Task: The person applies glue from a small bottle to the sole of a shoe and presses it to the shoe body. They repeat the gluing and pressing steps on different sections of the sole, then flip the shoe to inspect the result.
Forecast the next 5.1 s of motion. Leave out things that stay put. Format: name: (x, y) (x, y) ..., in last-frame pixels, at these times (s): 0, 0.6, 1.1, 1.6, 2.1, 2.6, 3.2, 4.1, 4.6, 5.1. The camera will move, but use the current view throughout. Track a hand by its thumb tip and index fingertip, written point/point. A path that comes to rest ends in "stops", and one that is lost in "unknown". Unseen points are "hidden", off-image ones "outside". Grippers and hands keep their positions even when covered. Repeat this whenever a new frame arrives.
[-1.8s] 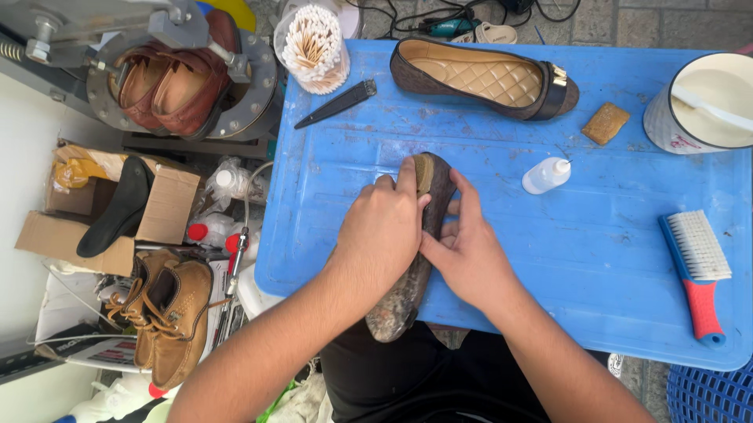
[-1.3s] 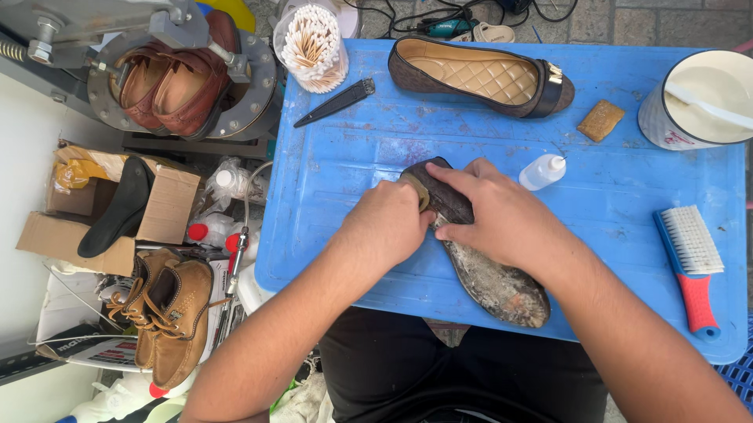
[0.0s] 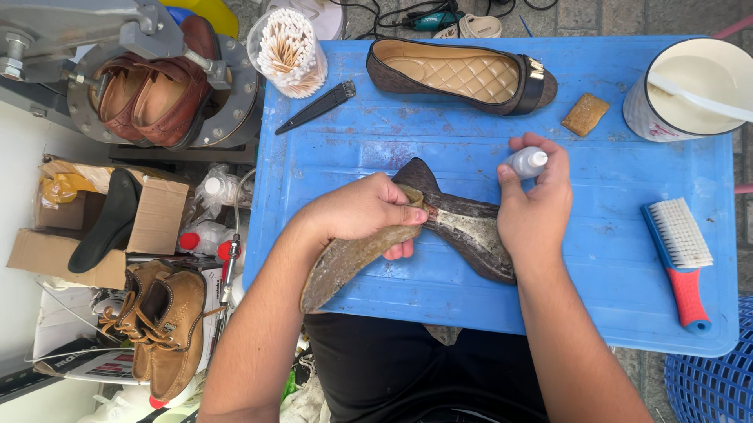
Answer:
brown ballet flat shoe: (468, 226) (491, 192) (489, 195) (505, 196) (502, 192) (499, 193) stops
tan rubber shoe sole: (356, 253) (405, 263) (388, 256) (389, 251) (386, 248) (385, 245) stops
small clear glue bottle: (525, 163) (515, 166) (513, 196) (498, 196) (499, 205) (497, 214) (498, 201) (489, 207) stops
left hand: (428, 215)/(411, 240) (454, 194)/(449, 226) (453, 214)/(443, 238) (449, 215)/(441, 238) (444, 215)/(438, 236) (439, 213)/(434, 237) (436, 212)/(432, 237) (424, 210)/(423, 234) (421, 209)/(420, 234) (417, 210)/(417, 234)
right hand: (501, 166)/(530, 139) (508, 180)/(532, 146) (499, 213)/(503, 182) (485, 215)/(497, 177) (486, 223)/(495, 194) (484, 232)/(487, 203) (484, 216)/(498, 185) (476, 221)/(485, 193) stops

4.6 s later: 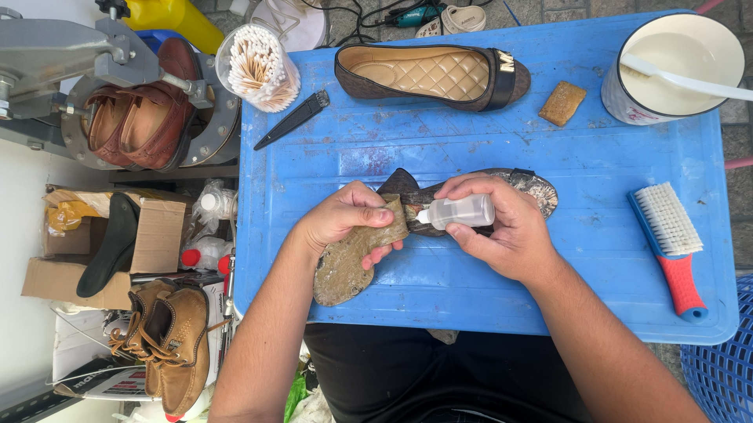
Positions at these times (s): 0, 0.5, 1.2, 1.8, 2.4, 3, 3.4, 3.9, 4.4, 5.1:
brown ballet flat shoe: (466, 195) (465, 196) (458, 207) (451, 218) (449, 219) (446, 218) (445, 219) (443, 220) (434, 220) (440, 217)
tan rubber shoe sole: (355, 253) (355, 253) (371, 280) (350, 293) (332, 277) (332, 276) (333, 275) (330, 276) (357, 290) (340, 276)
small clear glue bottle: (459, 211) (459, 210) (483, 184) (439, 195) (448, 196) (447, 195) (451, 192) (452, 193) (452, 201) (452, 201)
left hand: (391, 218)/(395, 241) (387, 218)/(392, 242) (416, 212)/(377, 230) (403, 245)/(392, 250) (391, 262)/(376, 267) (385, 265)/(375, 268) (379, 263)/(375, 266) (378, 264)/(377, 265) (398, 231)/(356, 235) (385, 237)/(358, 237)
right hand: (451, 227)/(453, 198) (452, 225)/(455, 197) (468, 190)/(474, 163) (421, 201)/(446, 169) (437, 200)/(452, 177) (438, 195)/(448, 174) (443, 194)/(450, 174) (443, 192)/(451, 174) (441, 208)/(453, 181) (440, 208)/(449, 181)

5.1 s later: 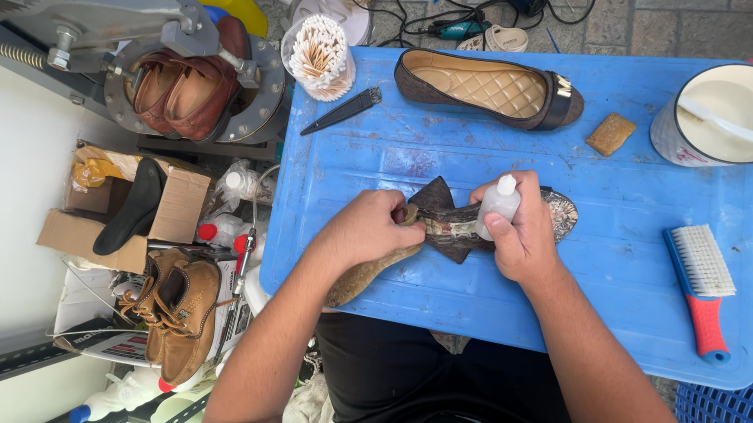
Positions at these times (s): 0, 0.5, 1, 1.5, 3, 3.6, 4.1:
brown ballet flat shoe: (485, 221) (484, 222) (486, 224) (486, 222) (480, 203) stops
tan rubber shoe sole: (372, 264) (364, 254) (364, 250) (321, 255) (359, 259) (352, 251) (351, 248)
small clear glue bottle: (499, 207) (500, 206) (502, 203) (499, 204) (487, 227) (464, 229) (465, 228)
left hand: (422, 233)/(394, 230) (415, 233)/(396, 222) (418, 230)/(407, 220) (421, 237)/(407, 220) (420, 217)/(406, 233) (414, 214)/(409, 230) (410, 214)/(405, 229)
right hand: (489, 211)/(496, 188) (493, 212)/(496, 189) (495, 206)/(495, 185) (489, 207)/(496, 186) (468, 245)/(479, 212) (442, 249)/(450, 215) (443, 248)/(450, 214)

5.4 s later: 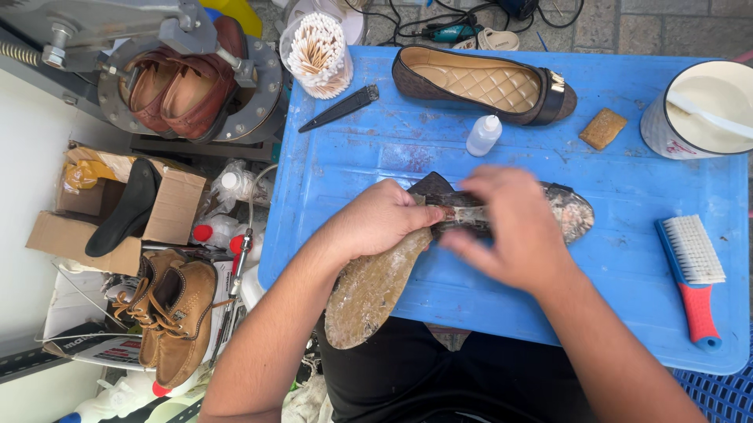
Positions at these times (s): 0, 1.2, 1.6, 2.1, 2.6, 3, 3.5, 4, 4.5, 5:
brown ballet flat shoe: (494, 213) (516, 229) (516, 229) (523, 226) (544, 224) (546, 227) (544, 227) (549, 242) (554, 244) (546, 239)
tan rubber shoe sole: (380, 273) (372, 282) (369, 282) (365, 277) (336, 271) (345, 232) stops
left hand: (442, 215)/(417, 238) (427, 263)/(398, 274) (423, 264)/(397, 276) (414, 263)/(393, 271) (364, 261)/(340, 269) (374, 234)/(356, 214) (432, 232)/(435, 221) (478, 279)/(465, 246) (491, 289)/(473, 249) (496, 278)/(467, 224)
right hand: (453, 228)/(477, 174) (454, 267)/(457, 209) (455, 267)/(457, 209) (460, 265)/(459, 209) (481, 247)/(485, 195) (473, 259)/(484, 195) (476, 264)/(488, 196) (486, 263)/(520, 225) (486, 268)/(534, 232) (481, 268)/(514, 210)

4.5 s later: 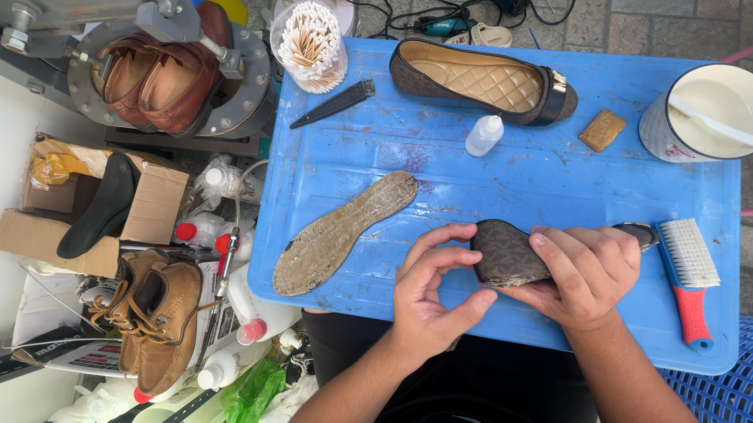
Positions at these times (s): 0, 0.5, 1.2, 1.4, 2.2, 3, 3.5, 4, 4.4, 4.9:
brown ballet flat shoe: (558, 250) (549, 244) (538, 230) (537, 232) (539, 233) (497, 215) (511, 224) (512, 226) (526, 223) (541, 223)
left hand: (493, 296)/(475, 254) (497, 283)/(467, 228) (479, 271)/(455, 228) (471, 270)/(450, 227) (462, 268)/(444, 223) (418, 241)/(393, 208) (420, 258)/(389, 224) (468, 252)/(462, 240) (485, 257)/(482, 246) (491, 270)/(493, 198)
right hand: (486, 273)/(537, 238) (482, 273)/(518, 215) (482, 281)/(480, 238) (477, 279)/(473, 240) (466, 273)/(467, 244) (528, 261)/(564, 182) (533, 267)/(573, 193) (531, 271)/(575, 193) (531, 271)/(582, 193) (539, 279)/(594, 198)

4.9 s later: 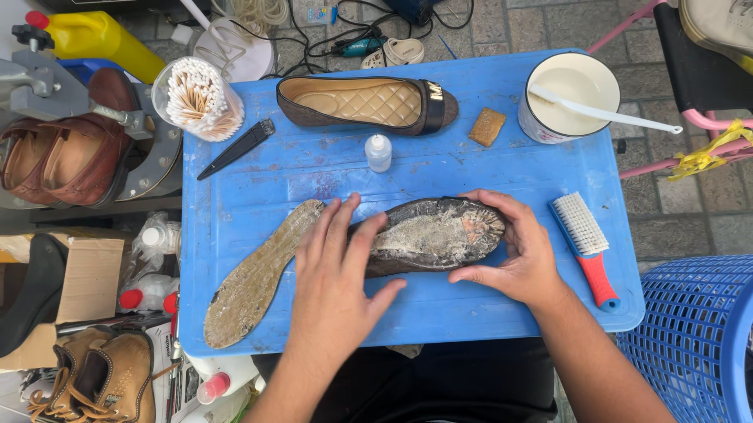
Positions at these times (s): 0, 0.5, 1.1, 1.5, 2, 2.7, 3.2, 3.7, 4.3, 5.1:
brown ballet flat shoe: (418, 237) (434, 268) (419, 247) (400, 298) stops
tan rubber shoe sole: (261, 271) (261, 271) (261, 271) (256, 270) (265, 280) (342, 310) (408, 265) (433, 255) (439, 262) (400, 268)
left hand: (398, 285)/(376, 220) (408, 295)/(403, 264) (351, 263)/(369, 243) (287, 296)/(237, 253) (278, 298)/(243, 261) (332, 325)/(382, 318) (312, 304)/(328, 264) (340, 307)/(327, 282) (334, 300)/(321, 282) (293, 281)/(289, 242)
right hand: (452, 281)/(481, 197) (486, 248)/(499, 173) (472, 215)/(492, 162) (448, 257)/(453, 222) (386, 317)/(381, 272) (374, 264)/(368, 210) (485, 232)/(483, 229) (520, 234)/(523, 232) (533, 262)/(541, 249) (496, 264)/(497, 222)

